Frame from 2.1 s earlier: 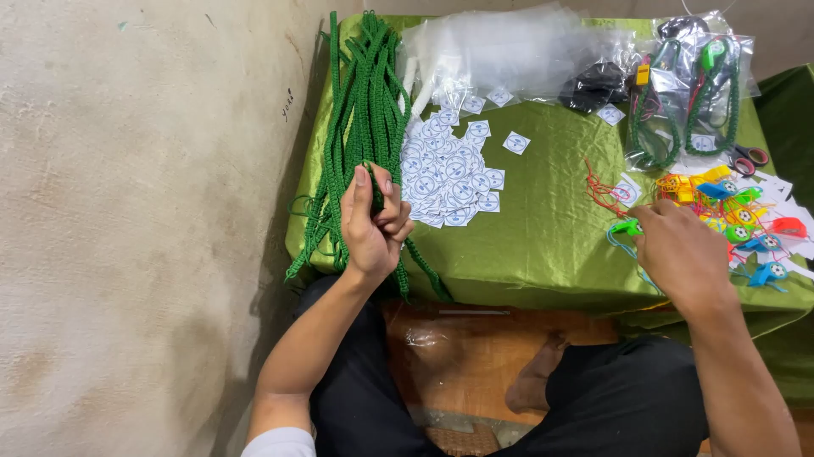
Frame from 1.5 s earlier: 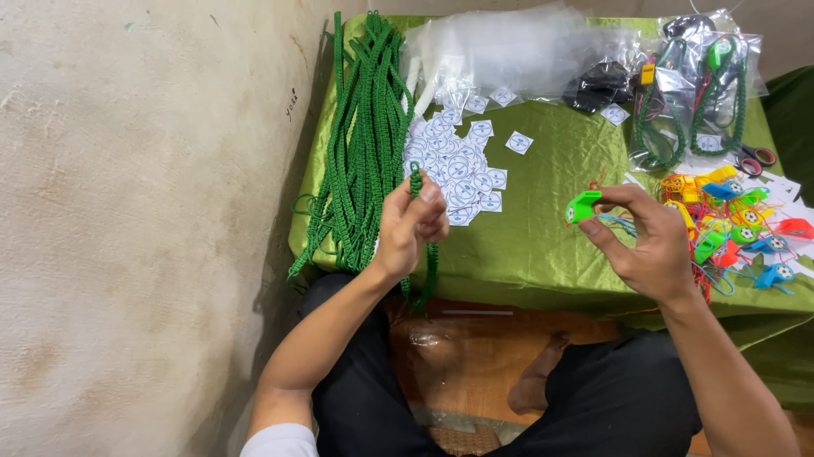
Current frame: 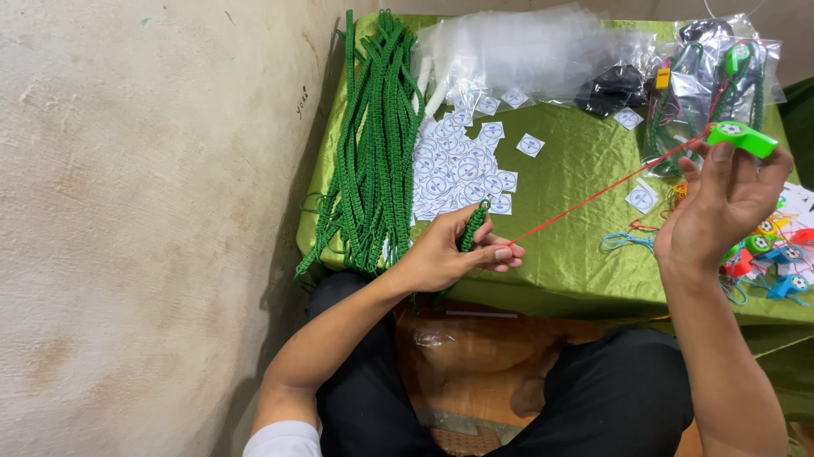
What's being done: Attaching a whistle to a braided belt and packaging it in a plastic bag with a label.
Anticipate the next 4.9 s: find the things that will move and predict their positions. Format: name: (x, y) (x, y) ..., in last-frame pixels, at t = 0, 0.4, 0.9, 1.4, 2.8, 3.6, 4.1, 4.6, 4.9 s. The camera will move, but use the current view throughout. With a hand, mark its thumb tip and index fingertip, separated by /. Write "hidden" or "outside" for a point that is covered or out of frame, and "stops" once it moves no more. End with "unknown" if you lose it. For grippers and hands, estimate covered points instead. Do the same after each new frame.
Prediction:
green braided cord: (468, 237) (468, 237) (469, 234) (467, 234) (457, 227) (470, 234) (480, 257) (486, 259) (486, 268)
green whistle with red string: (741, 138) (755, 142) (593, 188) (599, 183) (605, 193) (584, 207) stops
left hand: (503, 255)/(473, 245) (500, 246)/(474, 240) (494, 251)/(478, 235) (501, 249)/(473, 237) (491, 239)/(455, 229) (507, 249)/(479, 246) (503, 233)/(491, 268) (509, 244)/(482, 277) (506, 258)/(466, 283)
right hand: (722, 143)/(744, 142) (750, 151)/(756, 148) (592, 201)/(598, 181) (603, 195)/(611, 176) (610, 204)/(609, 182) (524, 253)/(526, 250) (529, 246)/(529, 238) (526, 251)/(532, 231) (519, 263)/(520, 259)

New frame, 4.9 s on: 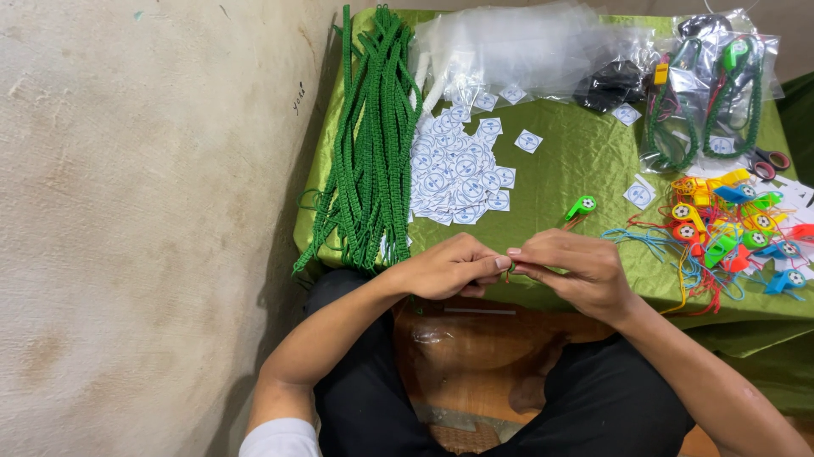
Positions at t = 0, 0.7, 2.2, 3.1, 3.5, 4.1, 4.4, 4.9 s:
green braided cord: (483, 269) (484, 259) (476, 246) (456, 238) (459, 242) (450, 228) (464, 234) (485, 264)
green whistle with red string: (581, 207) (581, 207) hidden (507, 233) (513, 239) (505, 216) (491, 234) hidden
left hand: (504, 258)/(464, 284) (519, 264)/(516, 247) (503, 252)/(515, 249) (487, 230)/(489, 251) (485, 225)/(495, 251) (473, 208)/(491, 224) (492, 222)/(506, 226) (512, 268)/(508, 266)
right hand: (517, 264)/(518, 260) (530, 259)/(536, 254) (616, 191)/(624, 182) (609, 187)/(607, 177) (504, 271)/(496, 233) (495, 269)/(489, 270) (531, 254)/(525, 249) (548, 250)/(540, 242)

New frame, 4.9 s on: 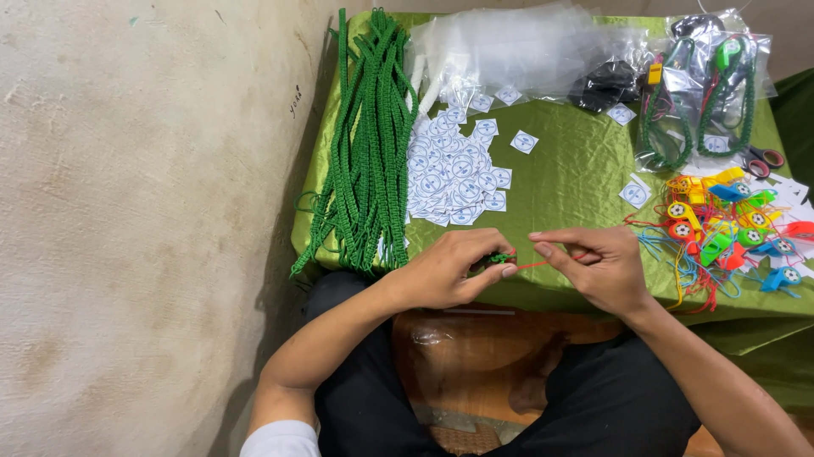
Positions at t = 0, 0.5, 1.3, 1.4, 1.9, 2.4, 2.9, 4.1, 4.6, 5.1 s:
green braided cord: (483, 263) (492, 275) (477, 255) (474, 254) (479, 256) (484, 259) (494, 270) (472, 179) (433, 159) (395, 181)
green whistle with red string: hidden hidden hidden hidden hidden hidden (519, 287) (625, 190) (580, 193) (499, 230)
left hand: (510, 267)/(506, 264) (509, 291)/(501, 287) (508, 249)/(514, 243) (507, 245)/(511, 238) (506, 250)/(511, 243) (513, 257)/(518, 250) (515, 278)/(516, 267) (428, 198)/(434, 201) (374, 176)/(419, 148) (323, 138)/(350, 144)
right hand: (545, 248)/(537, 241) (530, 276)/(521, 270) (518, 263)/(517, 261) (519, 263)/(515, 261) (520, 254)/(524, 251) (530, 251)/(534, 252) (567, 234)/(572, 236) (691, 189)/(703, 185) (656, 192)/(665, 188) (565, 231)/(567, 224)

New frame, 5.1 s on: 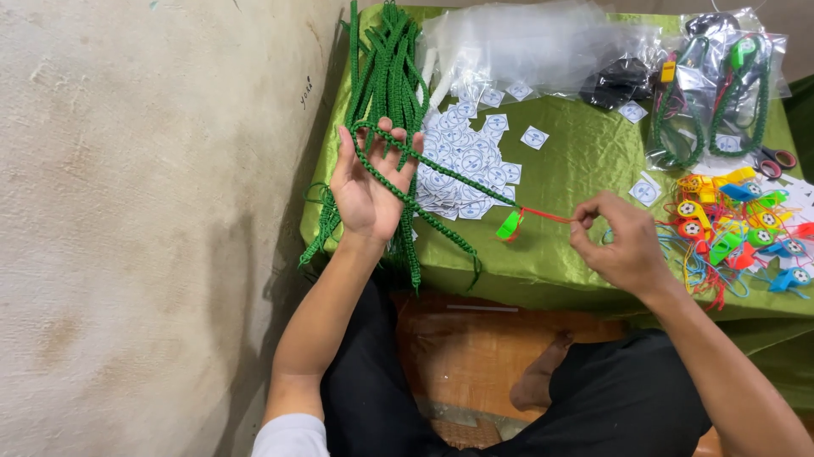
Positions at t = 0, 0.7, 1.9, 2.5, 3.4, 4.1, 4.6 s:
green braided cord: (407, 175) (406, 189) (432, 201) (444, 203) (446, 207) (467, 198) (508, 184)
green whistle with red string: (510, 226) (479, 250) (490, 280) (522, 275) (511, 256) (537, 292) hidden
left hand: (337, 130)/(364, 137) (338, 131)/(364, 123) (365, 140)/(386, 134) (364, 136)/(389, 125) (363, 142)/(383, 133) (399, 127)/(404, 109) (456, 116)/(453, 114)
right hand: (576, 229)/(578, 222) (494, 262)/(487, 231) (479, 257)/(473, 233) (497, 242)/(476, 205) (480, 250)/(479, 229) (499, 251)/(499, 200) (528, 219)/(521, 223)

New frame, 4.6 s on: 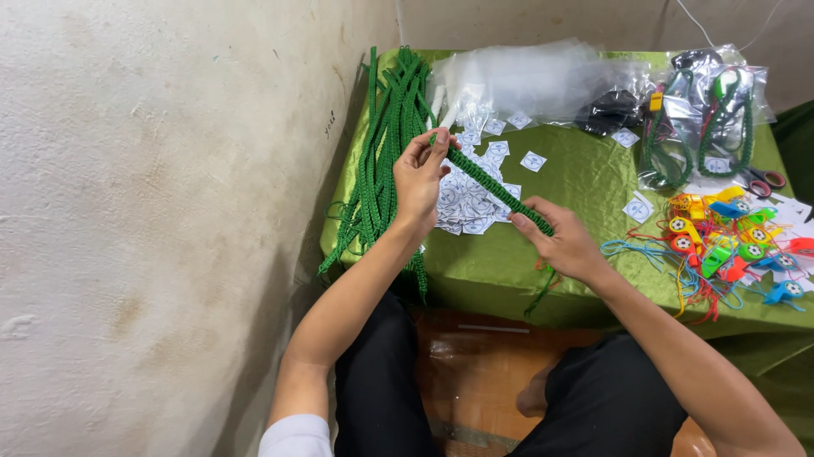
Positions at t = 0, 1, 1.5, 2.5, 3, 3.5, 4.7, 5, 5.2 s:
green braided cord: (492, 188) (550, 171) (593, 169) (585, 171) stops
clear plastic bag: hidden hidden (530, 94) (529, 175) (541, 176) (536, 174) (528, 189) (533, 204) (527, 223)
left hand: (446, 133)/(446, 132) (443, 75)/(453, 73) (462, 146)/(471, 138) (518, 252)/(515, 240) (524, 271)/(533, 213) (517, 247)/(527, 218) (502, 225)/(507, 199) (492, 216)/(488, 178) (498, 242)/(503, 234)
right hand: (514, 220)/(509, 224) (568, 218)/(569, 205) (611, 211)/(619, 199) (527, 221)/(517, 230) (538, 209)/(522, 213) (551, 196)/(538, 218) (623, 176)/(585, 170) (624, 188)/(575, 173) (613, 192)/(569, 177)

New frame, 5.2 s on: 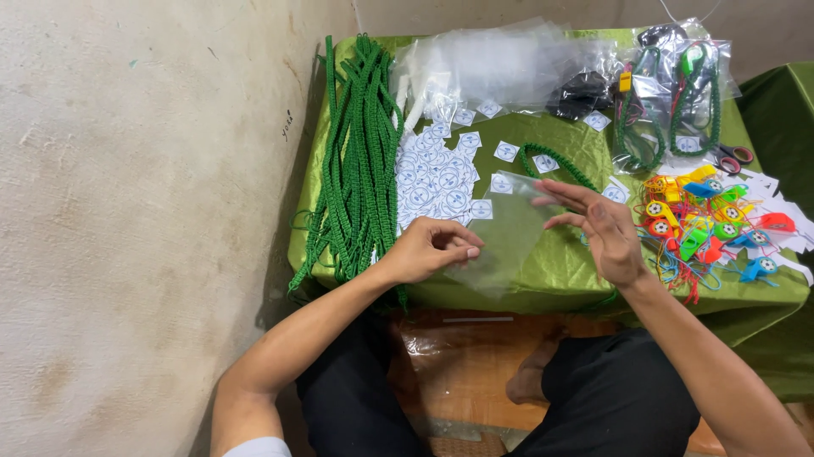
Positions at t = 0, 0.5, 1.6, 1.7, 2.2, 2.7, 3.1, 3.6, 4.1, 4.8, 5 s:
green braided cord: (567, 178) (567, 178) (567, 178) (567, 178) (567, 178) (567, 178) (567, 178) (571, 189) (587, 171) (569, 191) (566, 183)
green whistle with red string: (612, 247) (612, 247) (612, 247) (612, 247) (612, 247) (612, 247) (606, 246) (600, 245) (594, 244) (597, 258) (597, 252)
clear plastic bag: (504, 232) (515, 204) (499, 281) (494, 275) (486, 283) (503, 303) (499, 264) (459, 254) (447, 260) (456, 254) (453, 255)
left hand: (474, 253)/(479, 244) (447, 253)/(462, 228) (446, 257)/(443, 269) (437, 251)/(436, 263) (441, 324)/(447, 289) (520, 307)/(519, 292) (503, 265)/(509, 266) (466, 232)/(473, 225) (466, 236)/(465, 227) (465, 232)/(473, 230) (466, 236)/(470, 232)
right hand: (592, 199)/(545, 181) (665, 163)/(613, 148) (547, 265)/(539, 268) (563, 257)/(550, 259) (555, 254)/(550, 247) (515, 278)/(507, 278) (549, 212)/(537, 205) (586, 213)/(590, 199) (592, 209)/(595, 159) (594, 203)/(573, 198) (594, 211)/(586, 189)

